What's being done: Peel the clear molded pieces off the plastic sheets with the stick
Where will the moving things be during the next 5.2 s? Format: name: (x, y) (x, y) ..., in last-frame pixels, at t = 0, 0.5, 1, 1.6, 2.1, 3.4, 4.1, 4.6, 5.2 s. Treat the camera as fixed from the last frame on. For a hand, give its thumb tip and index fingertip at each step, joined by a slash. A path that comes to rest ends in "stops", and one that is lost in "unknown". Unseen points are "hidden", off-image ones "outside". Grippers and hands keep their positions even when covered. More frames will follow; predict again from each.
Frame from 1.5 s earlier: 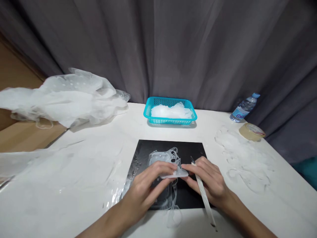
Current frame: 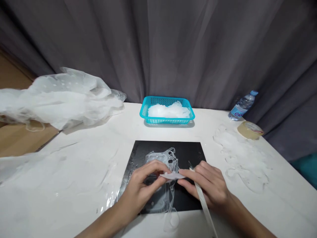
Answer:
white stick tool: (204, 202) (207, 202) (206, 203) (207, 187) (191, 189) (218, 139) (217, 154) (187, 177) (183, 180)
clear molded piece: (172, 176) (175, 177) (176, 179) (155, 103) hidden hidden hidden hidden hidden
clear molded piece: (157, 159) (157, 159) (157, 159) (157, 159) (157, 159) (161, 175) (159, 162) stops
clear molded piece: (157, 200) (157, 200) (157, 200) (157, 200) (157, 200) (157, 200) (158, 187) (156, 189) (159, 189)
stringy clear plastic sheet remnant: (171, 162) (171, 162) (171, 162) (171, 162) (170, 169) (179, 164) (178, 172) (175, 182) (177, 171)
left hand: (168, 176)/(171, 179) (169, 177)/(172, 178) (165, 178)/(174, 179) (152, 107)/(152, 109) (152, 150)/(154, 149) (170, 158)/(170, 153) (162, 177)/(165, 158) (165, 182)/(167, 158) (166, 181)/(168, 156)
right hand: (183, 179)/(181, 173) (188, 178)/(183, 174) (187, 181)/(181, 177) (190, 161)/(184, 152) (171, 176)/(173, 162) (198, 128)/(195, 129) (195, 143)/(189, 139) (172, 177)/(167, 177) (169, 175)/(168, 177)

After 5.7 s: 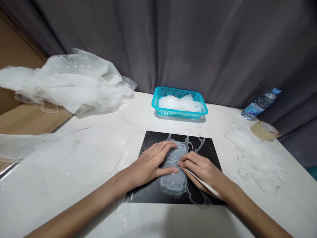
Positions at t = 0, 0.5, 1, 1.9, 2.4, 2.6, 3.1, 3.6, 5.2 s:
white stick tool: (200, 181) (220, 136) (236, 143) (214, 154) (213, 162) (216, 160) (219, 158) (216, 158) (191, 220)
clear molded piece: (176, 152) (195, 126) (193, 138) (181, 157) (179, 154) (180, 154) (181, 155) (182, 158) hidden
stringy clear plastic sheet remnant: (191, 159) (190, 161) (170, 189) (168, 192) (169, 191) (169, 192) (169, 193) (168, 194) (155, 189)
left hand: (178, 171)/(179, 148) (176, 170)/(171, 134) (174, 169)/(171, 139) (176, 154)/(176, 161) (175, 153)/(175, 157) (175, 152)/(175, 155) (177, 152)/(177, 153) (180, 160)/(178, 158) (166, 153)/(164, 157)
right hand: (183, 166)/(178, 169) (207, 124)/(200, 127) (211, 135)/(202, 134) (196, 150)/(189, 145) (192, 152)/(190, 154) (192, 151)/(190, 153) (194, 150)/(191, 152) (191, 152)/(190, 153) (175, 232)/(174, 223)

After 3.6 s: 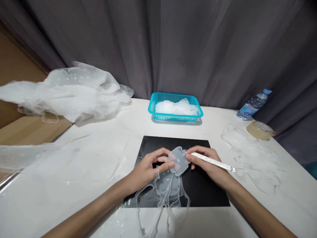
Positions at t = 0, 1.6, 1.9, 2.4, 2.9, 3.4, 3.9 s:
white stick tool: (211, 161) (187, 222) (213, 136) (200, 191) (205, 189) (216, 136) (198, 185)
clear molded piece: (168, 185) (168, 185) (168, 185) (167, 178) (169, 177) (169, 175) (169, 169)
stringy clear plastic sheet remnant: (165, 198) (152, 193) (181, 164) (179, 158) (180, 158) (187, 156) (185, 149)
left hand: (176, 163)/(175, 162) (163, 158)/(162, 161) (160, 166)/(162, 159) (161, 158)/(161, 144) (160, 171)/(164, 152) (169, 173)/(174, 158) (170, 186)/(177, 169)
right hand: (186, 155)/(186, 156) (170, 235)/(170, 227) (195, 126)/(197, 133) (177, 179)/(178, 182) (184, 175)/(184, 177) (207, 126)/(207, 128) (180, 186)/(176, 186)

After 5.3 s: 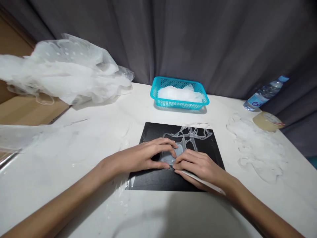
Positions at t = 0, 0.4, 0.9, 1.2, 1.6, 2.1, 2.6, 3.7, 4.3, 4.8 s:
white stick tool: (199, 180) (195, 185) (196, 184) (192, 185) (191, 187) (224, 126) (217, 149) (183, 177) (192, 174) (205, 178)
clear molded piece: (171, 154) (171, 154) (172, 152) (172, 147) (172, 149) (195, 128) (177, 156) (163, 158) (166, 158) (168, 162)
left hand: (169, 167)/(177, 159) (169, 169)/(180, 155) (170, 158)/(169, 137) (169, 157)/(161, 171) (170, 158)/(165, 167) (165, 156)/(157, 163) (177, 166)/(177, 145) (173, 150)/(170, 157) (176, 149)/(173, 155) (179, 158)/(174, 158)
right hand: (179, 171)/(177, 174) (181, 168)/(178, 172) (180, 166)/(176, 169) (176, 163)/(171, 165) (175, 165)/(171, 169) (207, 115)/(208, 121) (192, 147)/(193, 155) (180, 153)/(177, 156) (184, 151)/(183, 155) (187, 154)/(181, 156)

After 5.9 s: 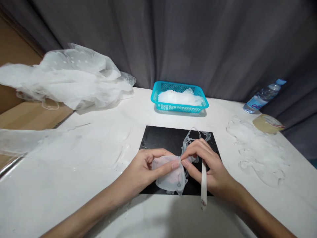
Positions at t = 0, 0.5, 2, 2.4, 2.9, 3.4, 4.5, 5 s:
white stick tool: (204, 184) (199, 192) (193, 188) (195, 178) outside (267, 136) (144, 159) (175, 140)
clear molded piece: (169, 173) (167, 167) (164, 162) (172, 162) outside hidden hidden hidden
stringy clear plastic sheet remnant: (193, 139) (192, 141) (193, 140) (193, 139) (269, 123) (249, 135) hidden hidden
clear plastic sheet of molded pieces: (62, 149) (62, 149) (62, 149) (62, 149) (62, 149) (62, 149) (42, 159) (120, 151)
left hand: (180, 164)/(178, 168) (178, 165)/(176, 159) (177, 164)/(170, 156) (177, 166)/(177, 151) (168, 157)/(166, 155) (147, 133)/(144, 135) (108, 133)/(112, 134) (114, 139)/(111, 142)
right hand: (185, 161)/(183, 163) (176, 187)/(184, 179) (187, 166)/(179, 156) (178, 168)/(177, 159) outside (260, 134)/(258, 130) (132, 158)/(140, 147) (164, 134)/(163, 141)

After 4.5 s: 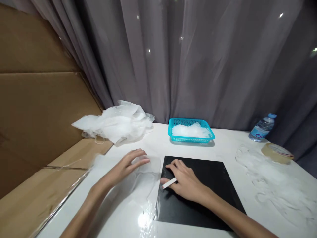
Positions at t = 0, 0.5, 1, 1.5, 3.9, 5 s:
white stick tool: (170, 182) (195, 166) (234, 146) (238, 142) (207, 158) (238, 227)
clear plastic sheet of molded pieces: (131, 173) (166, 170) (197, 160) (205, 138) (212, 186) (210, 190)
left hand: (148, 160)/(148, 161) (149, 165)/(146, 167) (172, 155)/(168, 154) (176, 144)/(178, 146) (199, 201)/(191, 233) (193, 185)/(192, 164)
right hand: (162, 181)/(166, 172) (187, 160)/(186, 166) (224, 143)/(221, 150) (227, 139)/(224, 141) (206, 156)/(207, 157) (236, 226)/(237, 227)

